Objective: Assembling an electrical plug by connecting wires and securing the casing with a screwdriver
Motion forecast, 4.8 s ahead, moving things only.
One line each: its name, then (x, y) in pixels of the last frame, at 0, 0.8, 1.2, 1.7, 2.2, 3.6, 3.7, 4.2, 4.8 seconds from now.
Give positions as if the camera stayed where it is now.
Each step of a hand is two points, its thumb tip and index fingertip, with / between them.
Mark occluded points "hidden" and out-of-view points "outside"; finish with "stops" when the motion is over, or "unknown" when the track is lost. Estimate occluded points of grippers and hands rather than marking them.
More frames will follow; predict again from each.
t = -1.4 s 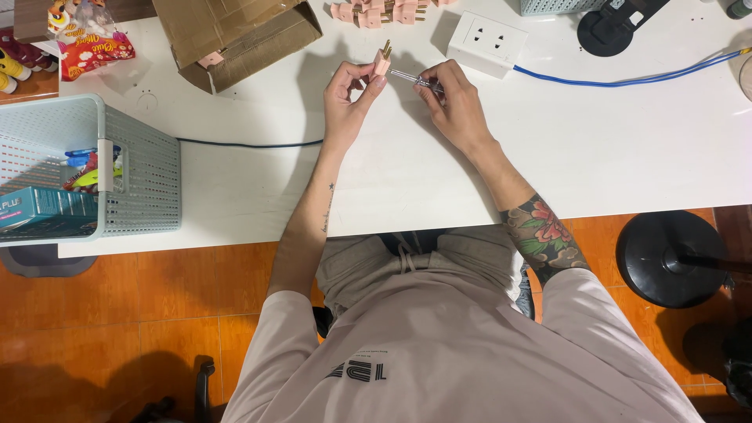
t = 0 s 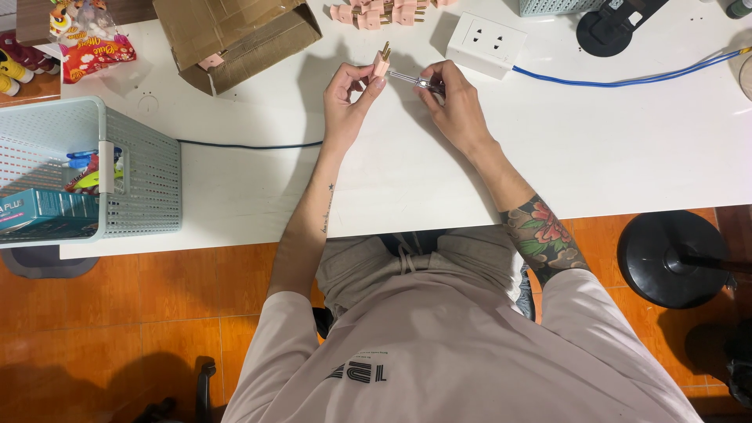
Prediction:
right hand: (419, 89)/(428, 79) (410, 97)/(422, 90) (408, 95)/(411, 92) (411, 89)/(408, 100) (409, 96)/(410, 91) (413, 93)/(417, 76) (413, 93)/(416, 82) (414, 96)/(418, 85) (414, 95)/(418, 88)

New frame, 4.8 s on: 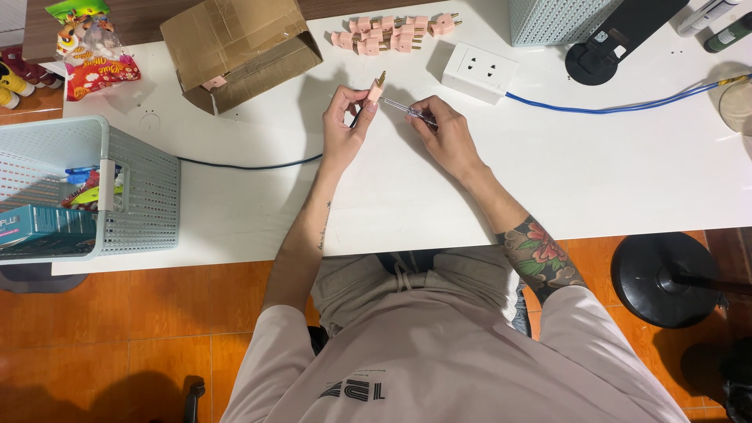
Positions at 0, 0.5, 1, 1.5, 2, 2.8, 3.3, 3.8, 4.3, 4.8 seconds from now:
pink two-pin plug with blue cord: (375, 90) (373, 90) (370, 89) (374, 90) (376, 91) (372, 86) (384, 126) (374, 127) (383, 142) (382, 146)
white socket box with blue wires: (477, 72) (477, 72) (477, 72) (477, 72) (477, 72) (477, 72) (471, 69) (400, 134) (392, 153) (390, 160)
left hand: (374, 102)/(367, 99) (370, 101)/(366, 99) (362, 96)/(366, 93) (366, 95)/(374, 92) (368, 97)/(371, 96) (366, 100)/(364, 100) (373, 137)/(376, 129) (364, 130)/(371, 130) (369, 141)/(375, 151) (387, 154)/(375, 141)
right hand: (410, 118)/(414, 111) (408, 119)/(412, 115) (407, 118)/(406, 113) (411, 117)/(411, 106) (416, 113)/(414, 101) (414, 117)/(415, 104) (457, 89)/(487, 40) (389, 162)/(399, 113) (380, 180)/(389, 120) (381, 176)/(384, 143)

